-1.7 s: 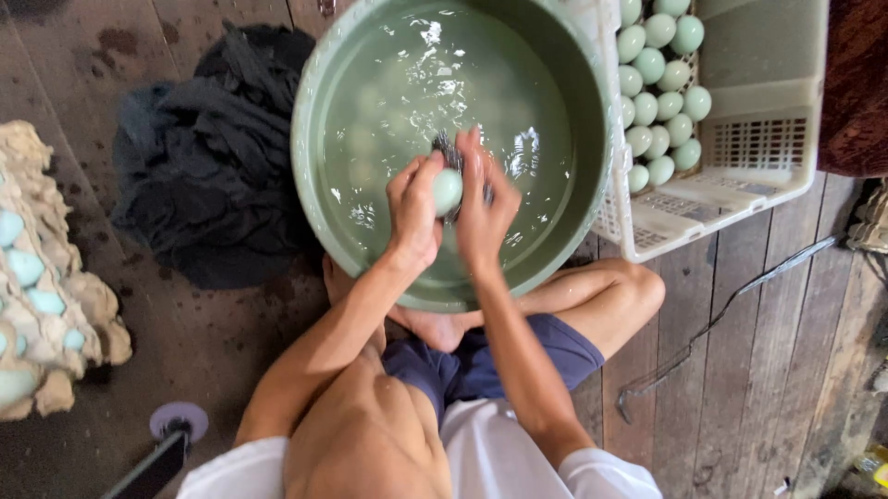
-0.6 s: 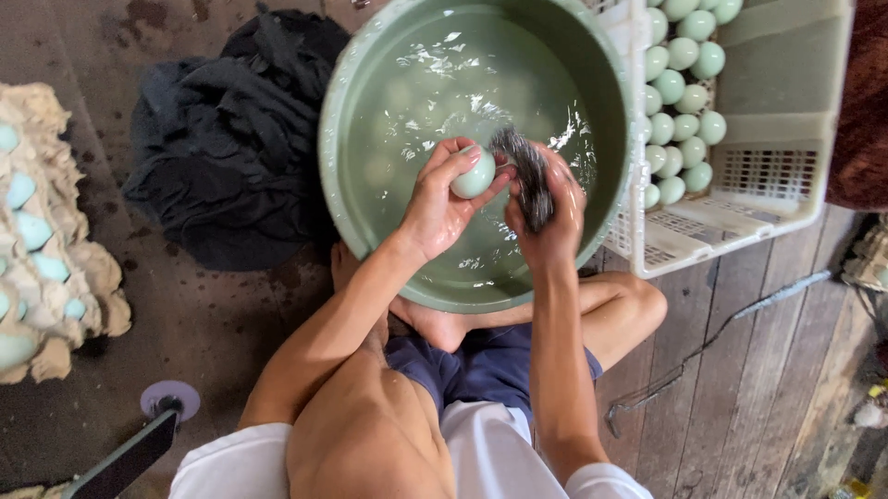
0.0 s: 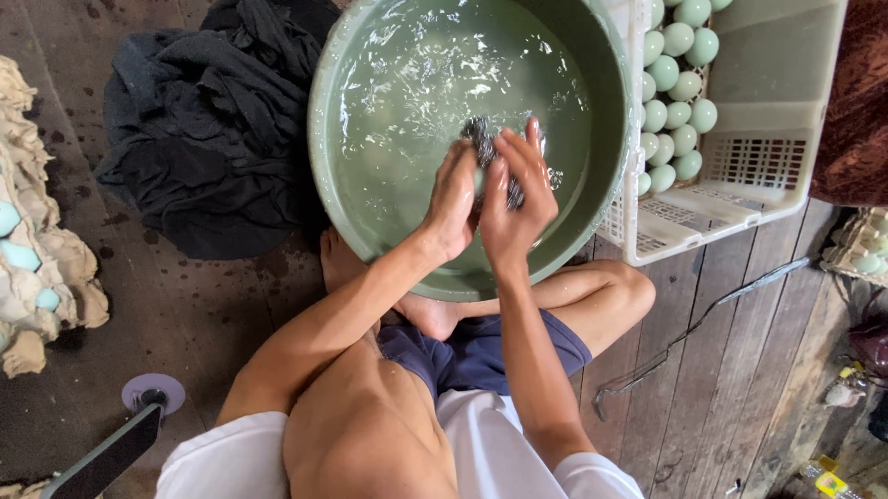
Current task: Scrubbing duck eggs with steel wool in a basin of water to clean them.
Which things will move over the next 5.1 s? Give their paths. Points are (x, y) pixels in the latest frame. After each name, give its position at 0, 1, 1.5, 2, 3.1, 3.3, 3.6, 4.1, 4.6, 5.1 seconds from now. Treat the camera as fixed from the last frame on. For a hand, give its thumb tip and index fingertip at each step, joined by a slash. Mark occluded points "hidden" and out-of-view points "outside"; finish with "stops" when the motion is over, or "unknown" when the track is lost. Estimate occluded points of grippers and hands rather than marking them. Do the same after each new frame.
pale green duck egg: (476, 180) (474, 166) (473, 158) (475, 152) (482, 171) (476, 167) (473, 157) (472, 163) (485, 167) (475, 176)
steel wool scrubber: (491, 158) (465, 169) (548, 138) (574, 208) (496, 154) (494, 158) (571, 144) (552, 207) (545, 158) (501, 150)
left hand: (477, 141)/(491, 142) (449, 136)/(472, 144) (455, 111)/(480, 123) (464, 121)/(474, 125) (465, 135)/(489, 152) (461, 125)/(482, 143) (458, 117)/(480, 131) (466, 129)/(480, 129) (459, 127)/(499, 147) (468, 149)/(486, 163)
right hand: (499, 160)/(495, 140) (480, 180)/(481, 155) (562, 134)/(559, 111) (611, 181)/(570, 164) (517, 157)/(510, 133) (506, 170)/(505, 144) (578, 141)/(590, 116) (593, 190)/(557, 164) (538, 153)/(554, 133) (512, 141)/(501, 130)

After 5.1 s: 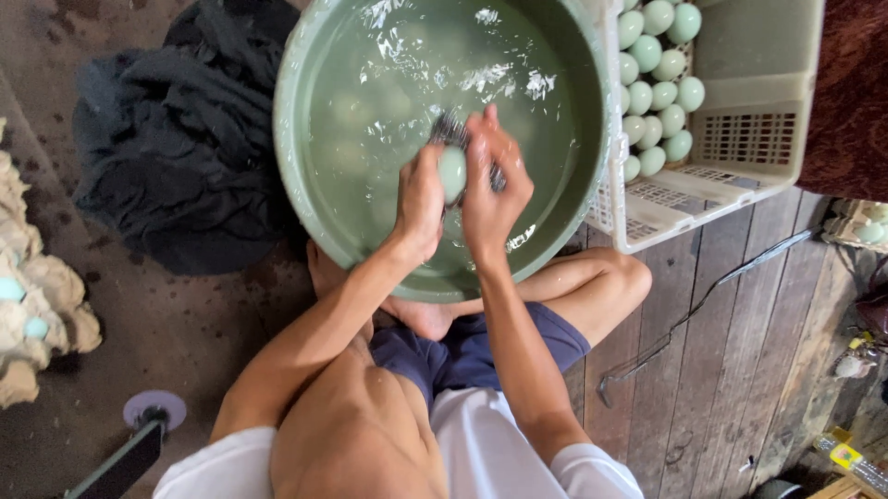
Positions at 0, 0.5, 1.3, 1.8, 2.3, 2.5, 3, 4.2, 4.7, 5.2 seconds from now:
pale green duck egg: (450, 173) (439, 180) (442, 162) (472, 184) (445, 181) (436, 180) (414, 177) (682, 124) (705, 124) (696, 124)
steel wool scrubber: (468, 147) (462, 154) (510, 156) (561, 143) (467, 193) (452, 174) (458, 155) hidden hidden (630, 238)
left hand: (440, 146)/(460, 159) (431, 148)/(451, 162) (431, 127)/(443, 130) (470, 151)/(494, 146) (455, 152)/(481, 158) (453, 155)/(457, 159) (421, 139)/(425, 141) (407, 160)/(396, 111) (421, 156)/(407, 111) (478, 141)/(497, 115)
right hand: (478, 137)/(466, 127) (472, 145)/(455, 134) (537, 116)/(501, 126) (591, 127)/(567, 107) (453, 207)/(459, 178) (459, 194)/(458, 171) (463, 148)/(456, 134) (677, 123)/(703, 115) (711, 126)/(749, 106) (649, 218)/(655, 201)

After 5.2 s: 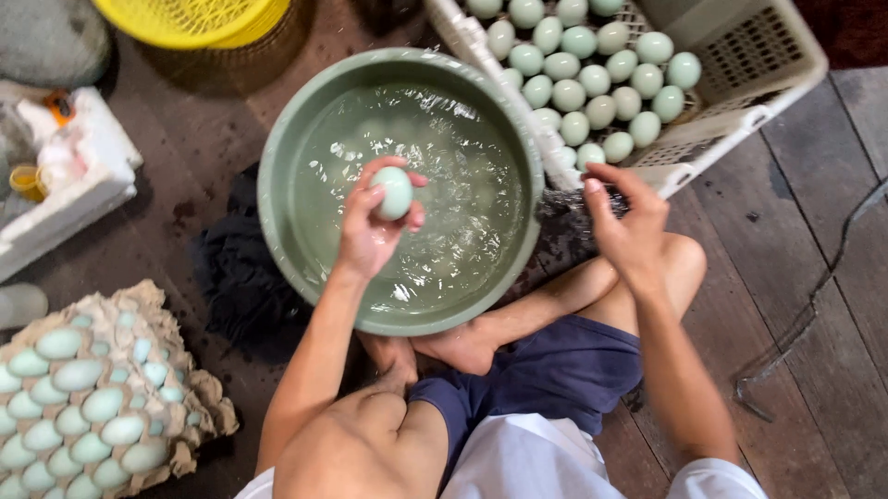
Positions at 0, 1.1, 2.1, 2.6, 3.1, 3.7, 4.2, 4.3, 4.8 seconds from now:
pale green duck egg: (391, 193) (372, 210) (379, 220) (382, 224) (397, 199) (382, 220) (380, 219) (380, 219) (385, 206)
steel wool scrubber: (583, 211) (372, 212) (359, 228) (440, 180) (373, 221) (377, 209) (418, 196) (436, 183) (368, 230)
left hand: (381, 188)/(399, 162) (349, 194)/(377, 182) (354, 205)/(378, 196) (345, 197)/(383, 200) (383, 212)/(396, 188) (355, 202)/(382, 192) (348, 197)/(382, 188) (344, 196)/(383, 186) (363, 195)/(381, 195)
right hand: (593, 185)/(588, 167) (375, 218)/(365, 198) (355, 240)/(345, 230) (442, 172)/(436, 155) (360, 241)/(362, 215) (387, 211)/(374, 193) (420, 184)/(413, 170) (431, 176)/(428, 156) (364, 233)/(360, 214)

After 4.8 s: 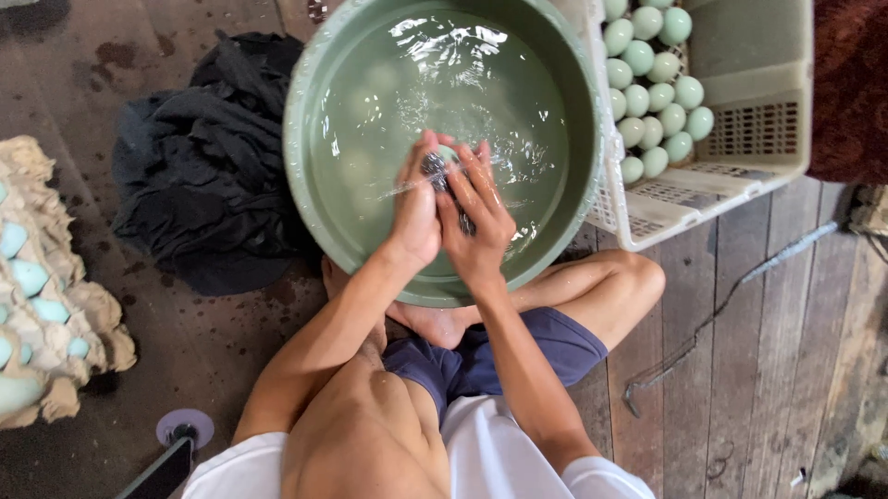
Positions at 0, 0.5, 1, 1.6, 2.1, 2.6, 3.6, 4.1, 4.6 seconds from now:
pale green duck egg: (444, 159) (434, 175) (435, 168) (437, 165) (432, 192) (444, 168) (446, 193) (452, 175) (451, 180)
steel wool scrubber: (447, 187) (457, 173) (463, 172) (522, 153) (439, 163) (435, 179) (468, 166) (504, 179) (455, 179)
left hand: (425, 139)/(441, 145) (417, 138)/(438, 150) (417, 129)/(444, 145) (414, 122)/(441, 141) (424, 157)/(434, 161) (423, 146)/(437, 153) (437, 155)/(456, 162) (445, 139)/(451, 148) (454, 153)/(472, 160)
right hand: (437, 189)/(446, 167) (455, 182)/(460, 158) (459, 187)/(465, 164) (507, 157)/(531, 141) (448, 162)/(444, 140) (431, 203)/(426, 185) (470, 150)/(461, 149) (516, 159)/(501, 149) (446, 188)/(447, 160)

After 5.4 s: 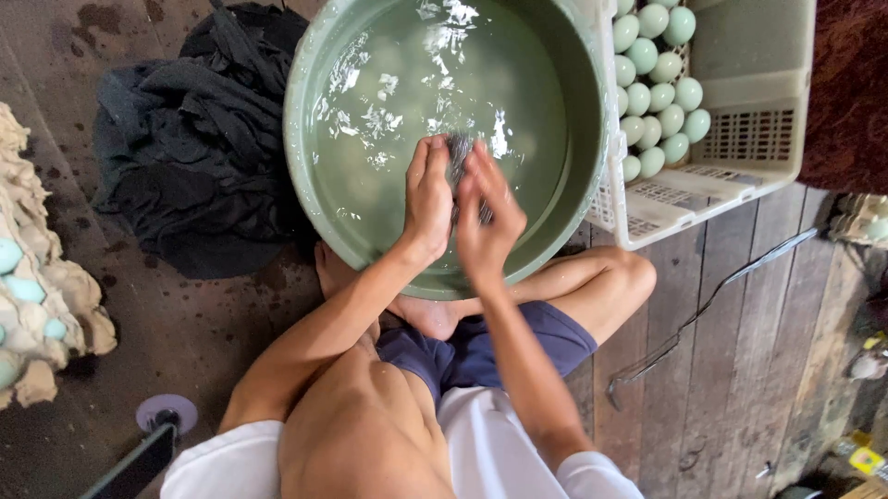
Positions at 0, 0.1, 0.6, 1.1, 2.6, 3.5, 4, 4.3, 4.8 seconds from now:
pale green duck egg: (451, 178) (451, 179) (449, 176) (439, 166) (442, 178) (449, 170) (453, 166) (455, 155) (443, 151)
steel wool scrubber: (466, 172) (464, 164) (468, 158) (525, 153) (458, 151) (433, 159) (482, 151) (502, 171) (464, 139)
left hand: (443, 143)/(461, 152) (440, 142)/(459, 148) (435, 143)/(456, 144) (421, 116)/(448, 137) (432, 147)/(444, 152) (420, 139)/(440, 142) (442, 129)/(469, 132) (450, 112)/(459, 124) (424, 117)/(445, 129)
right hand: (468, 175)/(466, 155) (469, 165)/(466, 144) (482, 165)/(479, 140) (531, 150)/(531, 132) (464, 142)/(454, 130) (443, 181)/(434, 167) (491, 134)/(479, 127) (483, 156)/(490, 167) (472, 148)/(475, 121)

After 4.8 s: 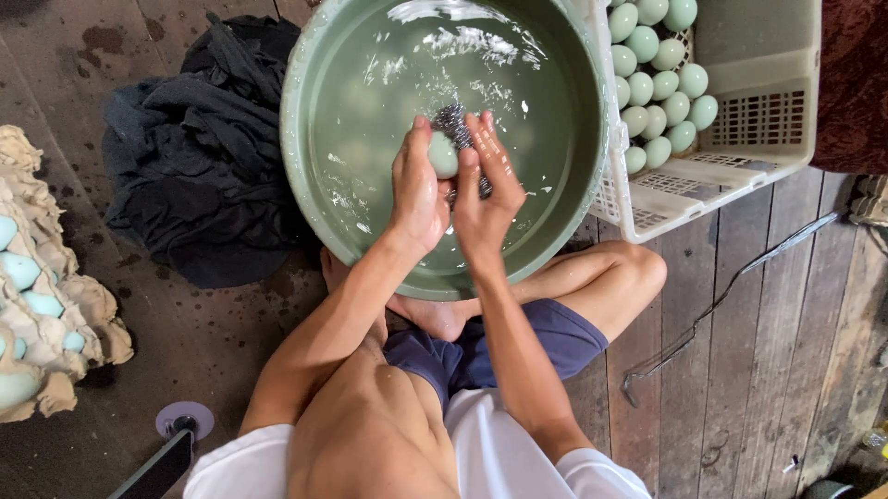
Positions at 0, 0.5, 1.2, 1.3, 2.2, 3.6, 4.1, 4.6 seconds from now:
pale green duck egg: (441, 154) (444, 164) (437, 153) (442, 159) (437, 174) (442, 166) (452, 169) hidden
steel wool scrubber: (459, 141) (460, 150) (463, 168) (468, 156) (449, 147) (520, 118) (532, 126) (456, 177)
left hand: (421, 121)/(443, 132) (428, 133)/(448, 138) (419, 113)/(447, 122) (423, 123)/(445, 129) (425, 144)/(447, 146) (429, 124)/(461, 135) (445, 138)/(455, 143) (438, 150)/(463, 158)
right hand: (468, 150)/(470, 123) (472, 150)/(467, 126) (458, 181)/(462, 161) (466, 158)/(468, 134) (462, 147)/(447, 125) (507, 120)/(529, 97) (547, 113)/(529, 87) (457, 182)/(458, 160)

